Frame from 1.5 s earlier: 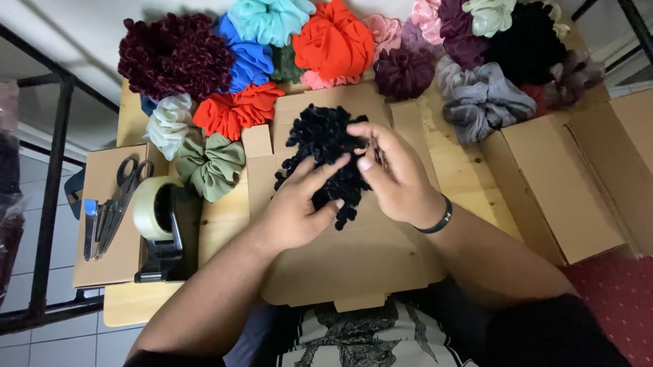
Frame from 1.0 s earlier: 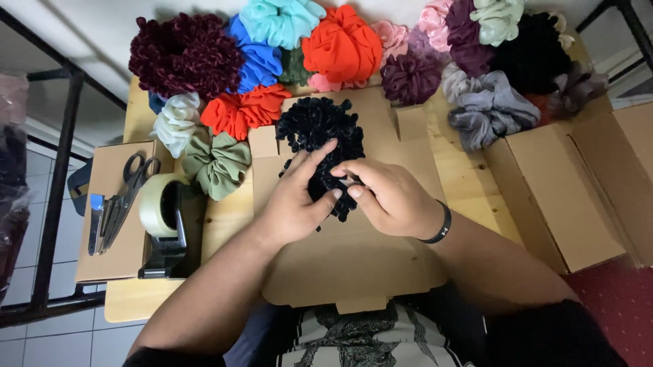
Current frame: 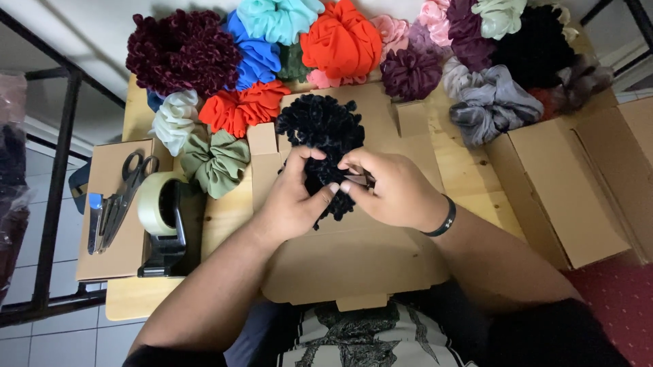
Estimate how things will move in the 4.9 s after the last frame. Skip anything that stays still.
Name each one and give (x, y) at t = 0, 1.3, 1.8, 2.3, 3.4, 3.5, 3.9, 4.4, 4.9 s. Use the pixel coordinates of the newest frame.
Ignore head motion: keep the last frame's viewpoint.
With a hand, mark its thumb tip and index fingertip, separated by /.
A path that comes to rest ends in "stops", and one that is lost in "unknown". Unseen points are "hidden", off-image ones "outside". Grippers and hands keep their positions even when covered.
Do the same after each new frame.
small metal thread snips: (359, 178) (366, 175) (378, 151) hidden (381, 156) (369, 174) (369, 167) (361, 170) (380, 159)
left hand: (332, 186)/(323, 157) (332, 183)/(328, 154) (347, 205)/(356, 184) (336, 196)/(340, 147) (337, 189)/(350, 146) (333, 187)/(341, 138) (328, 185)/(332, 137) (335, 193)/(339, 138) (347, 199)/(357, 158)
right hand: (349, 184)/(345, 164) (350, 172)/(348, 167) (365, 152)/(357, 141) (344, 198)/(329, 200) (383, 157)/(357, 136) (357, 173)/(348, 167) (346, 172)/(352, 144) (345, 177)/(350, 152) (366, 157)/(353, 138)

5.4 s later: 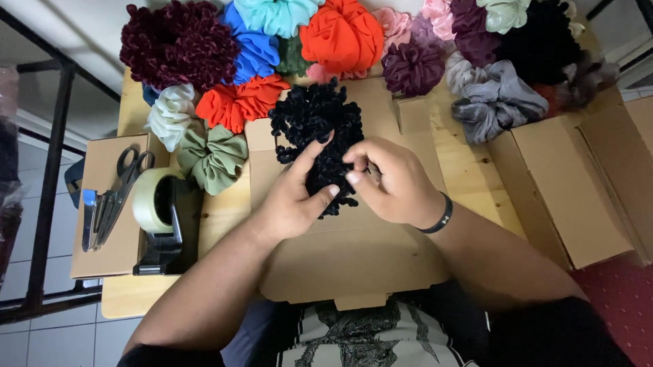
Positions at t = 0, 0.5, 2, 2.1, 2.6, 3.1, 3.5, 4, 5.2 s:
small metal thread snips: (372, 171) (386, 146) (379, 158) (379, 157) (356, 171) (354, 174) (371, 156) (371, 183) (378, 166)
left hand: (332, 186)/(330, 131) (338, 197)/(351, 195) (335, 187)/(345, 168) (333, 184)/(343, 154) (324, 181)/(327, 136) (328, 186)/(328, 136) (330, 192)/(328, 169) (343, 194)/(355, 169) (324, 179)/(299, 112)
right hand: (353, 168)/(348, 159) (366, 156)/(360, 149) (371, 145)/(351, 141) (377, 143)/(352, 139) (356, 170)/(336, 174) (344, 187)/(344, 163) (357, 164)/(354, 160) (350, 176)/(338, 166) (364, 161)/(349, 156)

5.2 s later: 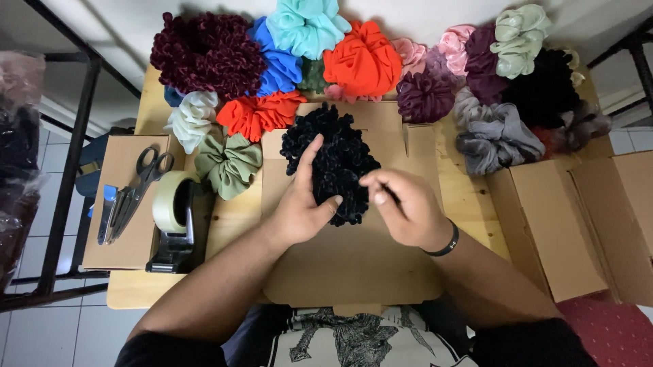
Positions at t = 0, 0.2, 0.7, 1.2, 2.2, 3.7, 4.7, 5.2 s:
black frilly scrunchie: (329, 163) (335, 165) (348, 176) (349, 177) (349, 177) (348, 176) (339, 173) (341, 174)
small metal thread snips: (389, 193) (394, 175) (388, 182) (428, 155) (410, 164) (415, 169) (379, 187) (390, 186)
left hand: (336, 197)/(320, 133) (338, 202)/(323, 135) (344, 219)/(343, 150) (342, 214)/(340, 150) (342, 211)/(340, 148) (348, 218)/(351, 199) (345, 207)/(350, 163) (347, 212)/(361, 166)
right hand: (377, 187)/(363, 180) (375, 176)/(374, 150) (375, 171)/(371, 169) (411, 155)/(413, 149) (391, 162)/(386, 157) (393, 169)/(392, 160) (366, 185)/(364, 180) (373, 183)/(371, 155)

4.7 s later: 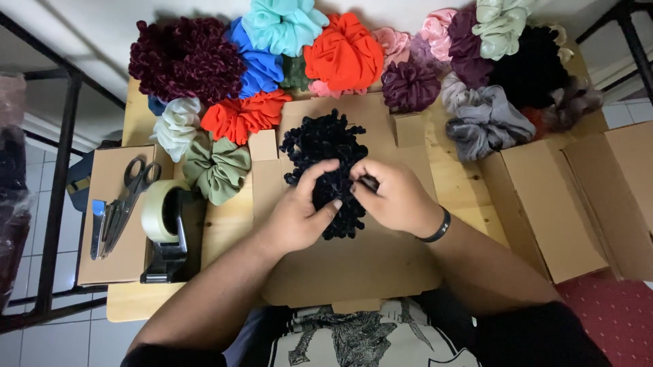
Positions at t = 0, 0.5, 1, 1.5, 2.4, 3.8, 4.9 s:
small metal thread snips: (368, 182) (377, 181) (373, 181) (371, 183) (364, 191) (356, 202) (359, 194)
left hand: (335, 205)/(337, 160) (337, 210)/(348, 163) (330, 193)/(327, 152) (336, 201)/(352, 182) (331, 193)/(333, 155) (331, 189)/(332, 154) (336, 204)/(335, 149)
right hand: (355, 182)/(353, 177) (360, 180)/(356, 151) (360, 179)/(355, 177) (354, 182)/(344, 163) (349, 194)/(348, 177) (338, 212)/(339, 187) (351, 192)/(336, 197)

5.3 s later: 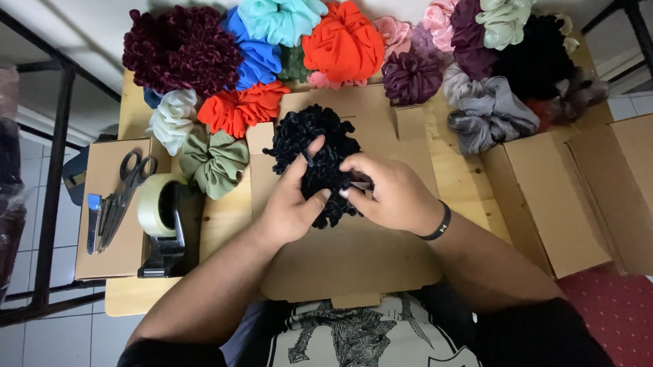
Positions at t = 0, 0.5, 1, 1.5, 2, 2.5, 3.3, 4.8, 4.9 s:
black frilly scrunchie: (316, 163) (330, 169) (314, 162) (315, 161) (311, 160) (315, 165) (328, 173) (316, 164) (315, 164)
small metal thread snips: (360, 185) (368, 182) (367, 182) (365, 181) (364, 180) (373, 177) (360, 186) (371, 169) (371, 169)
left hand: (328, 189)/(322, 137) (343, 211)/(350, 207) (330, 185)/(326, 132) (330, 190)/(325, 139) (329, 185)/(320, 135) (321, 169)/(339, 163) (343, 205)/(352, 192) (331, 188)/(332, 144) (329, 188)/(330, 143)
right hand: (350, 189)/(344, 169) (354, 177)/(347, 166) (371, 161)/(367, 182) (357, 180)/(341, 187) (352, 178)/(347, 168) (361, 177)/(347, 158) (344, 179)/(346, 172) (364, 172)/(345, 155) (364, 172)/(347, 155)

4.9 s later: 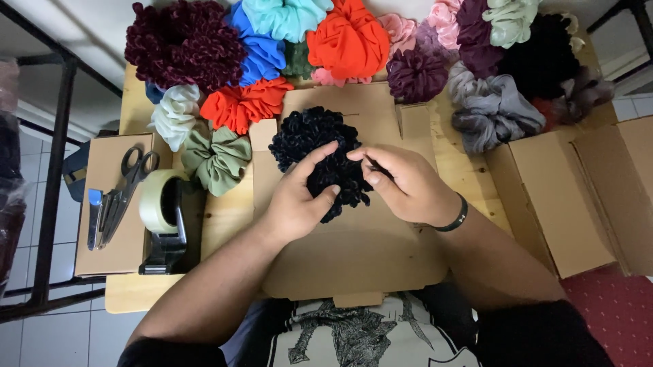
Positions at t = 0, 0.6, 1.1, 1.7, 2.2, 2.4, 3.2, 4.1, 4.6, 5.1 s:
black frilly scrunchie: (320, 161) (324, 163) (324, 166) (324, 165) (324, 165) (321, 162) (368, 202) (332, 165) (328, 152) (322, 149)
small metal thread snips: (377, 167) (376, 167) (373, 170) (370, 173) (381, 175) hidden hidden (380, 151) (400, 133) (362, 182)
left hand: (334, 186)/(335, 140) (345, 194)/(349, 156) (346, 184)/(342, 156) (337, 191)/(346, 157) (349, 197)/(359, 162) (337, 188)/(339, 158) (357, 256)/(348, 188) (344, 187)/(342, 134) (333, 189)/(344, 167) (328, 169)/(318, 165)
right hand: (370, 170)/(353, 152) (362, 164)/(362, 161) (368, 177)/(351, 172) (356, 171)/(354, 166) (374, 174)/(354, 160) (363, 167)/(357, 182) (363, 156)/(367, 135) (361, 148)/(361, 143) (384, 136)/(386, 114) (350, 187)/(339, 173)

